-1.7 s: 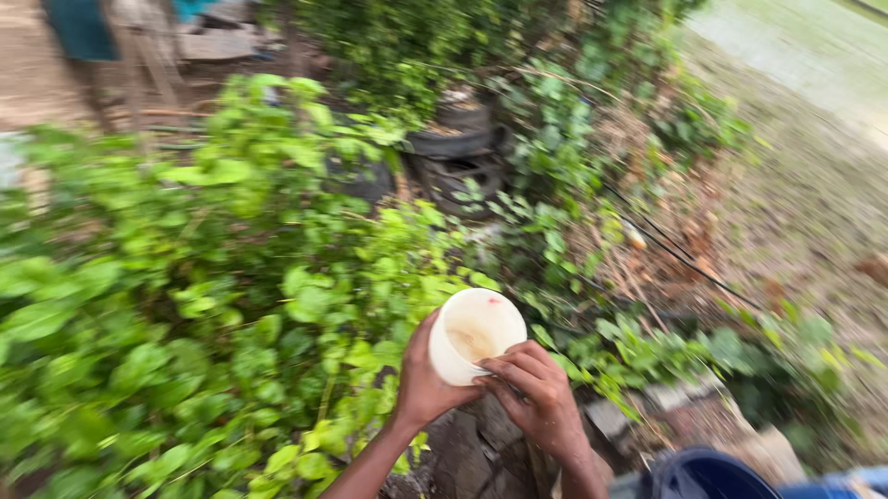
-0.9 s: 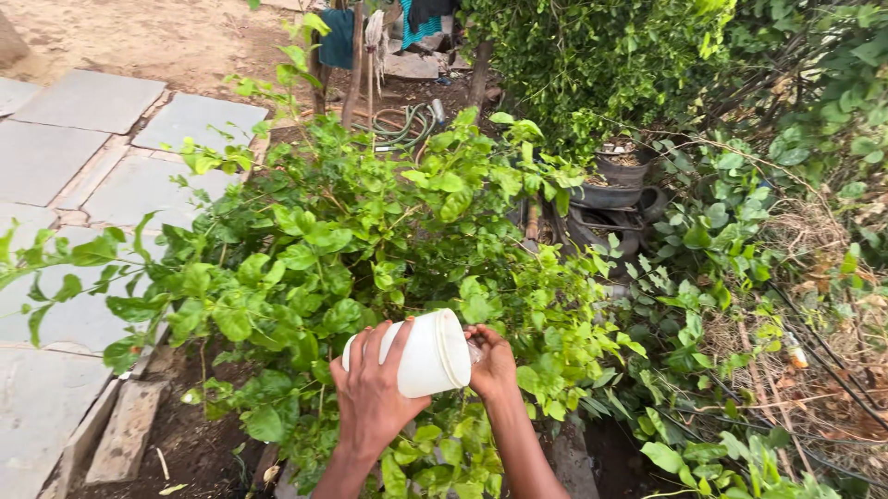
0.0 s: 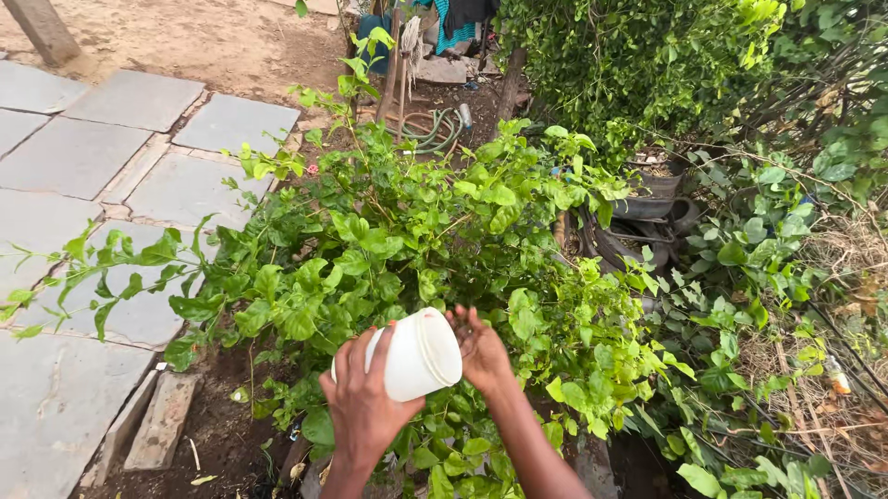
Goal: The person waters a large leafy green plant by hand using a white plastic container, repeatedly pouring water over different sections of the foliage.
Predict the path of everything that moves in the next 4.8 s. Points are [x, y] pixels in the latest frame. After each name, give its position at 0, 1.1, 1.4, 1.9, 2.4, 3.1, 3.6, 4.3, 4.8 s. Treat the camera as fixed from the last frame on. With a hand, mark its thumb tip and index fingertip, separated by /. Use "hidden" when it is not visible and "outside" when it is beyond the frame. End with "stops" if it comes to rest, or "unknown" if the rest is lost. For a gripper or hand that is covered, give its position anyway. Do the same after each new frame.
white plastic container: [408, 358] [384, 363] [393, 353] [444, 356] [466, 317] [526, 335] [540, 305] [554, 315] [485, 281]
left hand: [421, 405]/[385, 326] [402, 403]/[372, 331] [410, 393]/[352, 325] [449, 402]/[415, 319] [479, 360]/[436, 289] [527, 383]/[519, 297] [547, 350]/[512, 274] [550, 352]/[570, 282] [499, 320]/[453, 255]
right hand: [471, 310]/[459, 313] [446, 313]/[441, 316] [473, 273]/[484, 287] [519, 293]/[513, 302] [547, 257]/[549, 269] [583, 304]/[568, 305] [694, 243]/[674, 248] [587, 312]/[583, 310] [581, 212]/[573, 212]

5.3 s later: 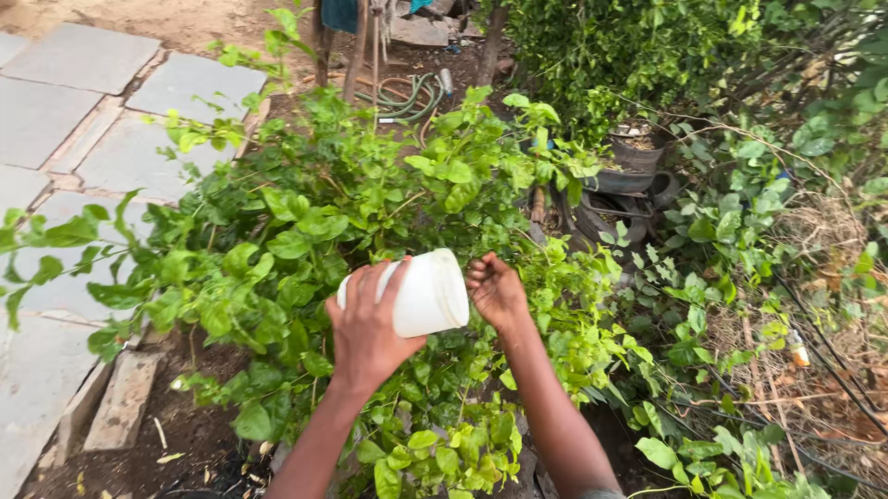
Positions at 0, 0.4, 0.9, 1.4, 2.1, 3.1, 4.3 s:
white plastic container: [413, 295] [331, 263] [234, 288] [300, 299] [294, 269] [399, 245] [453, 172]
left hand: [421, 338]/[403, 263] [357, 308]/[285, 241] [275, 319]/[173, 272] [319, 346]/[253, 273] [326, 311]/[247, 247] [408, 291]/[363, 221] [463, 221]/[419, 140]
right hand: [492, 254]/[489, 263] [423, 187]/[419, 197] [350, 151]/[347, 161] [369, 247]/[356, 257] [484, 131]/[470, 127] [463, 209]/[453, 208] [557, 116]/[554, 121]

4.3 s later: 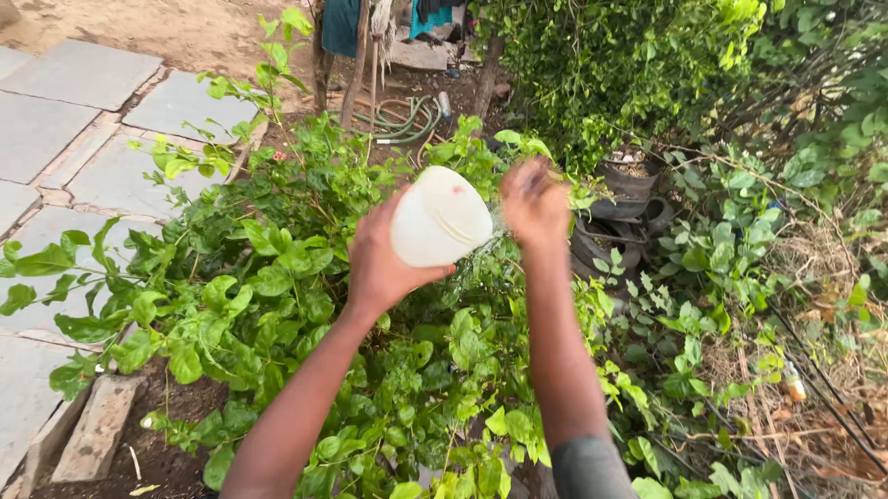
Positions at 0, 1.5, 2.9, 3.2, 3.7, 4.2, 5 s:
white plastic container: [438, 219] [502, 211] [506, 280] [520, 280] [521, 296] [517, 334] [407, 341]
left hand: [448, 270]/[404, 187] [503, 263]/[479, 175] [489, 323]/[524, 250] [497, 298]/[550, 252] [513, 352]/[505, 258] [510, 354]/[566, 330] [412, 391]/[390, 308]
right hand: [547, 159]/[544, 164] [621, 151]/[619, 141] [534, 263]/[521, 250] [556, 261]/[545, 243] [606, 267]/[596, 267] [545, 315]/[532, 302] [518, 311]/[501, 306]

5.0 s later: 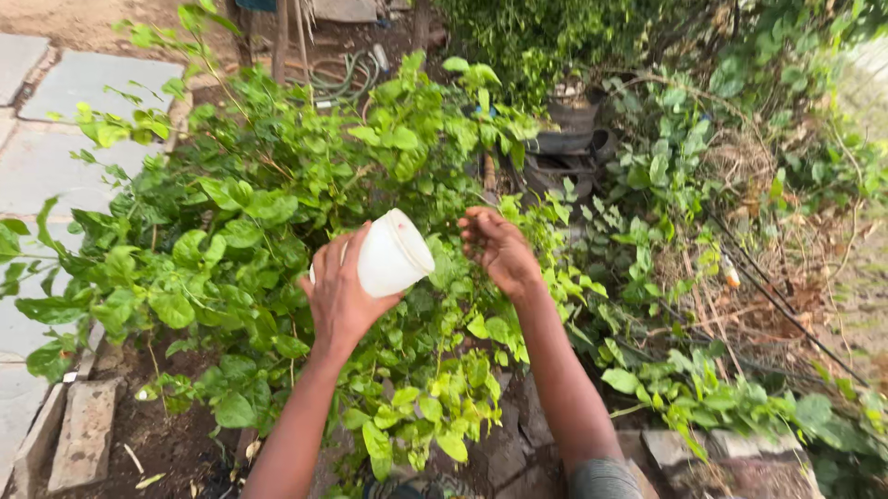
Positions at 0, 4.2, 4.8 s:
white plastic container: [386, 256] [633, 363] [388, 320]
left hand: [398, 303]/[364, 227] [548, 385]/[540, 325] [423, 361]/[355, 290]
right hand: [483, 216]/[468, 214] [645, 387]/[659, 382] [398, 362]/[403, 351]

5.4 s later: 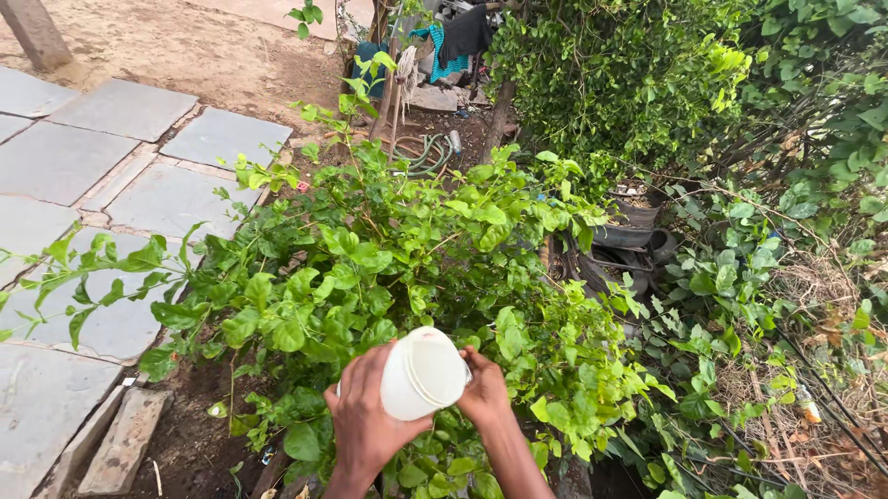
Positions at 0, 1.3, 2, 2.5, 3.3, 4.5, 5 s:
white plastic container: [419, 376] [298, 362] [339, 371] [344, 373] [363, 372] [425, 375] [451, 376]
left hand: [428, 417]/[389, 337] [328, 392]/[257, 345] [357, 409]/[300, 340] [363, 410]/[305, 345] [378, 411]/[327, 344] [429, 423]/[401, 337] [457, 420]/[448, 339]
right hand: [473, 348]/[467, 348] [381, 225]/[369, 230] [395, 313]/[392, 315] [396, 291]/[390, 293] [471, 270]/[464, 274] [507, 316]/[504, 307] [502, 349]/[498, 348]

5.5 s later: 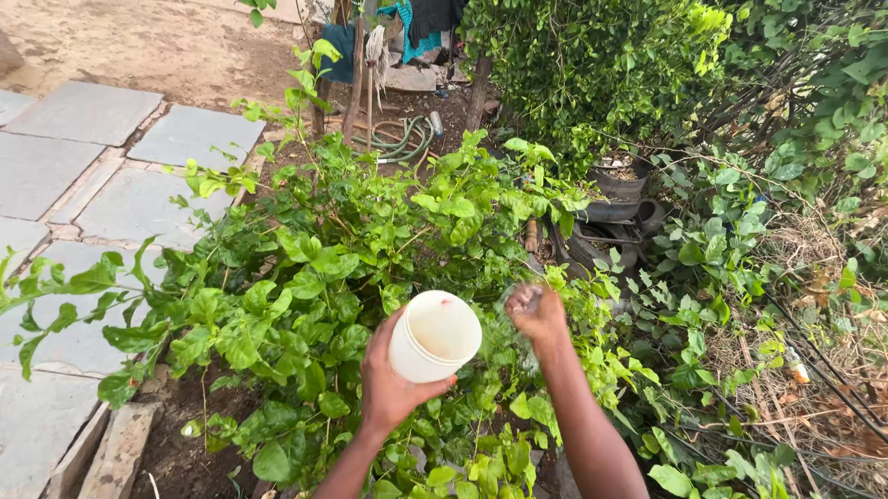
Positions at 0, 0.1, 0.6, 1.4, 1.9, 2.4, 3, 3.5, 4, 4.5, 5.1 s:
white plastic container: [433, 338] [433, 339] [458, 345] [326, 314] [364, 293] [336, 267] [384, 241] [396, 215] [436, 236] [463, 247] [496, 295]
left hand: [451, 378]/[403, 307] [450, 378]/[407, 309] [465, 389]/[434, 306] [359, 345]/[287, 297] [378, 335]/[328, 266] [360, 299]/[300, 246] [401, 284]/[362, 209] [417, 250]/[365, 185] [448, 281]/[411, 207] [469, 293]/[441, 217] [499, 341]/[494, 257]
right hand: [533, 281]/[531, 283] [550, 279]/[550, 286] [595, 290]/[593, 295] [434, 148]/[412, 152] [410, 213]/[402, 222] [428, 114]/[415, 123] [448, 167]/[431, 178] [519, 95]/[505, 102] [520, 180]/[508, 182] [530, 205]/[526, 211] [557, 282]/[547, 282]

